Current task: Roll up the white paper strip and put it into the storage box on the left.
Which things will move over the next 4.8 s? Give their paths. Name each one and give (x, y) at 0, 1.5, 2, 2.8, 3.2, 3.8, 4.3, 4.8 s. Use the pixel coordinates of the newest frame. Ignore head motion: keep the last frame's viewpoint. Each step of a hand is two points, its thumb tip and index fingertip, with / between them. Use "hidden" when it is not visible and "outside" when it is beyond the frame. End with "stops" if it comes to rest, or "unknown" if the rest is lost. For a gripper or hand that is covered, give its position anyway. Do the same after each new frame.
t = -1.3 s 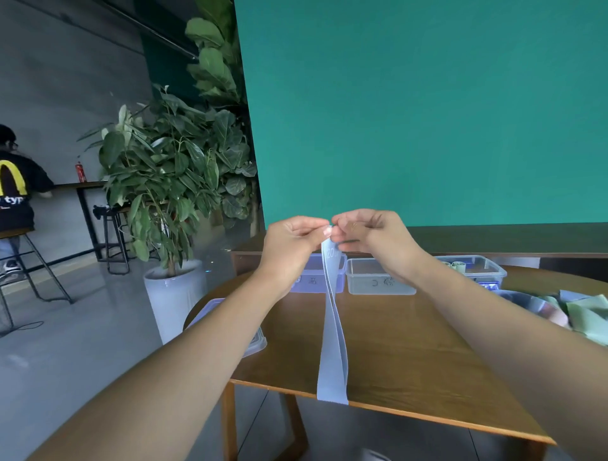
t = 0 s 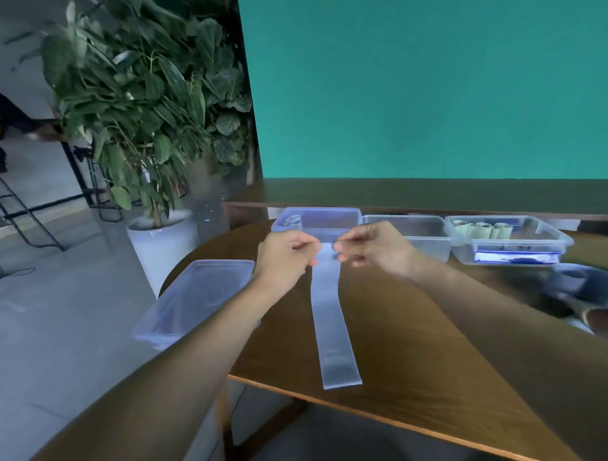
left hand: (315, 245)/(319, 246) (325, 317)/(328, 312) (333, 365)/(327, 357) (328, 353)/(326, 352) (327, 354)/(332, 356) (329, 352)/(328, 357) (326, 344)/(328, 346) (328, 345)/(330, 347)
right hand: (336, 246)/(335, 248) (342, 327)/(340, 325) (349, 368)/(348, 360) (347, 356)/(353, 355) (345, 359)/(339, 361) (339, 358)/(343, 358) (338, 349)/(351, 345) (340, 351)/(343, 348)

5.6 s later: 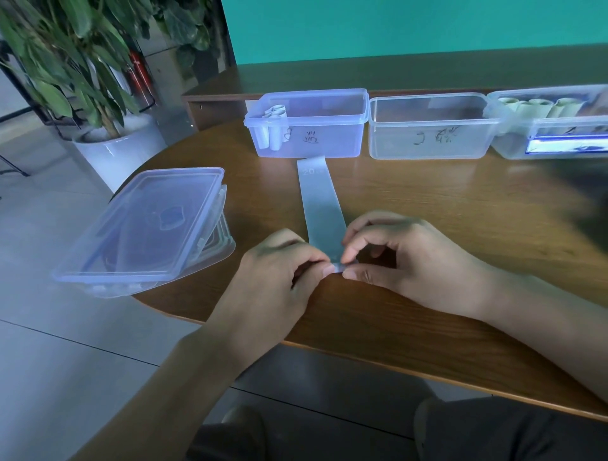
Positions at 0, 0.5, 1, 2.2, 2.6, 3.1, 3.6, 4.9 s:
pale blue-white strip: (323, 215) (322, 210) (322, 206) (320, 198) (319, 195) (316, 190) (316, 186) (313, 173)
left hand: (325, 261)/(324, 262) (325, 256)/(326, 255) (328, 252)/(327, 246) (317, 226)/(321, 214) (320, 220)/(323, 208) (315, 217)/(319, 200) (315, 209)/(315, 188) (309, 181)/(310, 166)
right hand: (348, 275)/(344, 267) (347, 258)/(342, 256) (348, 251)/(338, 246) (344, 227)/(334, 222) (343, 221)/(334, 213) (340, 205)/(331, 199) (337, 200)/(330, 195) (329, 176)/(321, 170)

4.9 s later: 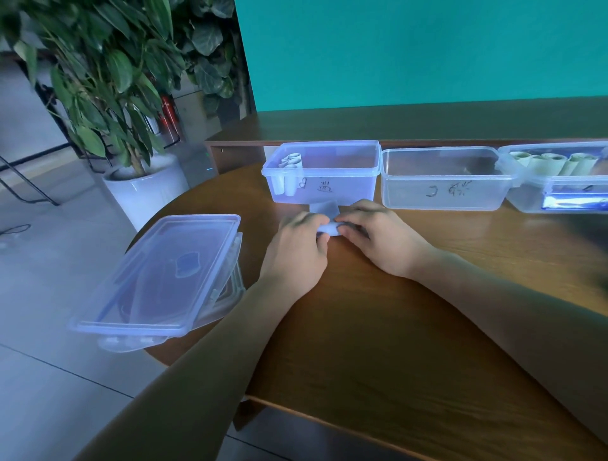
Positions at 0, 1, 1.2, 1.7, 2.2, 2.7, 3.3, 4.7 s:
pale blue-white strip: (327, 223) (326, 213) (325, 211) (334, 224) (342, 230) (337, 218) (329, 151) (309, 167)
left hand: (323, 231)/(324, 216) (318, 215)/(317, 201) (318, 214)/(317, 197) (323, 225)/(327, 213) (326, 223)/(332, 217) (334, 220)/(332, 206) (322, 151)/(321, 153) (276, 151)/(284, 147)
right hand: (343, 227)/(334, 220) (337, 217)/(330, 206) (338, 214)/(330, 206) (349, 225)/(340, 220) (352, 236)/(344, 222) (350, 222)/(344, 208) (345, 146)/(341, 141) (309, 158)/(315, 159)

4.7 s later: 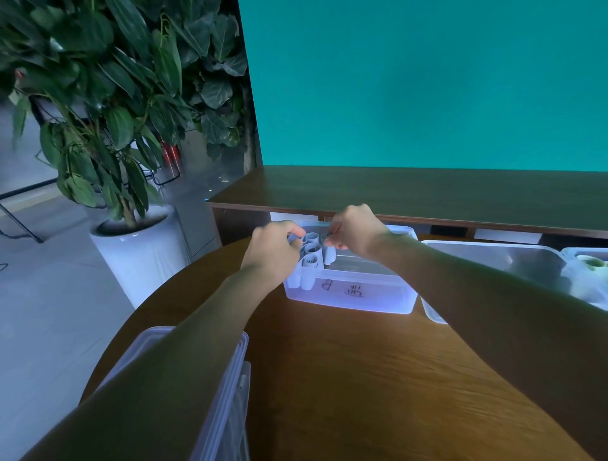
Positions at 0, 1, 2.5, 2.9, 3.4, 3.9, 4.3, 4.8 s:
left hand: (292, 235)/(301, 229) (293, 235)/(301, 231) outside outside outside unknown
right hand: (330, 241)/(336, 243) (334, 241)/(334, 238) outside outside outside unknown

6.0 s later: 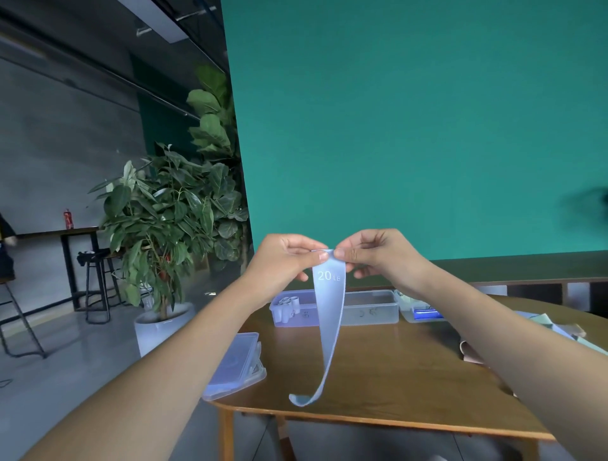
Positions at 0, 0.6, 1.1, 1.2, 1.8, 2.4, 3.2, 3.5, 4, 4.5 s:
pale blue-white strip: (329, 328) (340, 390) (340, 393) (339, 383) (332, 364) (326, 355) (323, 336) (321, 339) stops
left hand: (327, 254)/(325, 250) (335, 338)/(334, 334) (331, 343)/(331, 341) (331, 340)/(331, 338) (320, 326)/(318, 323) (311, 318)/(309, 316) (327, 364)/(330, 361) (329, 385)/(329, 382) (328, 379)/(326, 382) (324, 381)/(329, 381)
right hand: (336, 254)/(339, 254) (344, 339)/(344, 338) (342, 347)/(341, 344) (342, 345)/(341, 342) (329, 326)/(331, 324) (325, 320)/(327, 324) (339, 374)/(339, 374) (338, 384)/(338, 379) (338, 380)/(343, 382) (338, 382)/(334, 381)

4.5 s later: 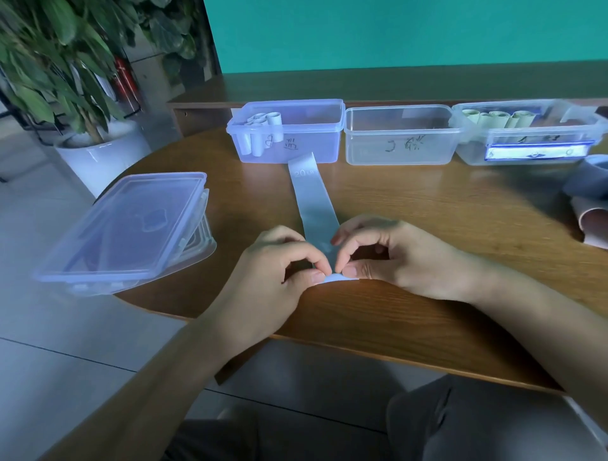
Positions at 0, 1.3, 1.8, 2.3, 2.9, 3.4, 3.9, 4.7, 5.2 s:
pale blue-white strip: (316, 214) (315, 211) (315, 207) (314, 206) (312, 203) (310, 200) (311, 197) (309, 194) (310, 192)
left hand: (317, 271)/(327, 273) (321, 261)/(329, 265) (322, 255)/(324, 258) (319, 250)/(325, 253) (318, 253)/(323, 249) (320, 246)/(320, 239) (314, 237)/(320, 233) (309, 233)/(318, 224) (306, 232)/(311, 218)
right hand: (344, 275)/(338, 274) (341, 266)/(335, 263) (343, 262)/(335, 263) (338, 250)/(343, 254) (341, 246)/(335, 248) (339, 246)/(332, 242) (336, 236)/(330, 233) (334, 229)/(324, 223) (333, 216)/(321, 218)

